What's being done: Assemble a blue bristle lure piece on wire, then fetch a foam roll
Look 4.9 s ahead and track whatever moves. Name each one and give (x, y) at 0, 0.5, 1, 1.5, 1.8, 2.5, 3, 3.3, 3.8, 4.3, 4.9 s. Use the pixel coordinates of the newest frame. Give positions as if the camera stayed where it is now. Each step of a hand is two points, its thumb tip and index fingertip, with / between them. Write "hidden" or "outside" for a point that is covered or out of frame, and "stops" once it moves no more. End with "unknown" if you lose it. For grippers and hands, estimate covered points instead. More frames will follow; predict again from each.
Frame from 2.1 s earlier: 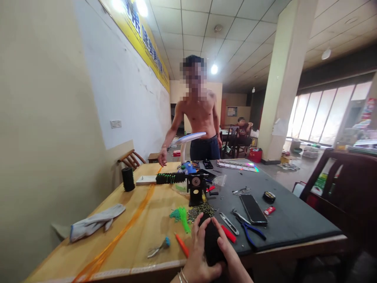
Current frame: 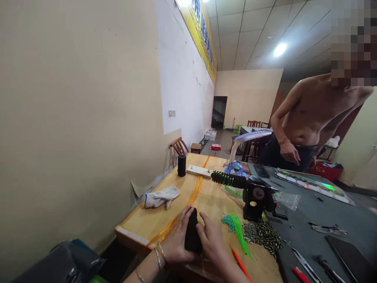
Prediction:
right hand: (199, 225)/(199, 214) (206, 257)/(197, 245) (204, 258)/(197, 242) (203, 258)/(195, 243) (202, 257)/(196, 243) (200, 249)/(194, 235) (200, 250)/(194, 236) (200, 247)/(196, 230) (202, 240)/(194, 227) (202, 242)/(194, 229) (203, 237)/(195, 223)

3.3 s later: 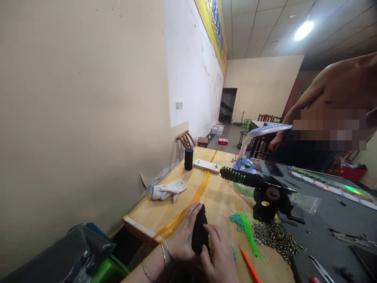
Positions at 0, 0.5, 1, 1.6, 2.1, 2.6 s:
left hand: (202, 253)/(201, 207) (202, 259)/(201, 207) (202, 258)/(201, 207) (201, 262)/(201, 206) stops
right hand: (207, 245)/(203, 227) (209, 238)/(202, 224) (210, 240)/(201, 225) (210, 234)/(203, 219) (209, 229)/(201, 218) (209, 231)/(200, 218)

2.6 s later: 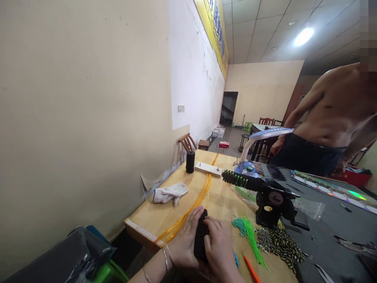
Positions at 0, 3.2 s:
right hand: (211, 236)/(203, 222) (199, 222)/(206, 202)

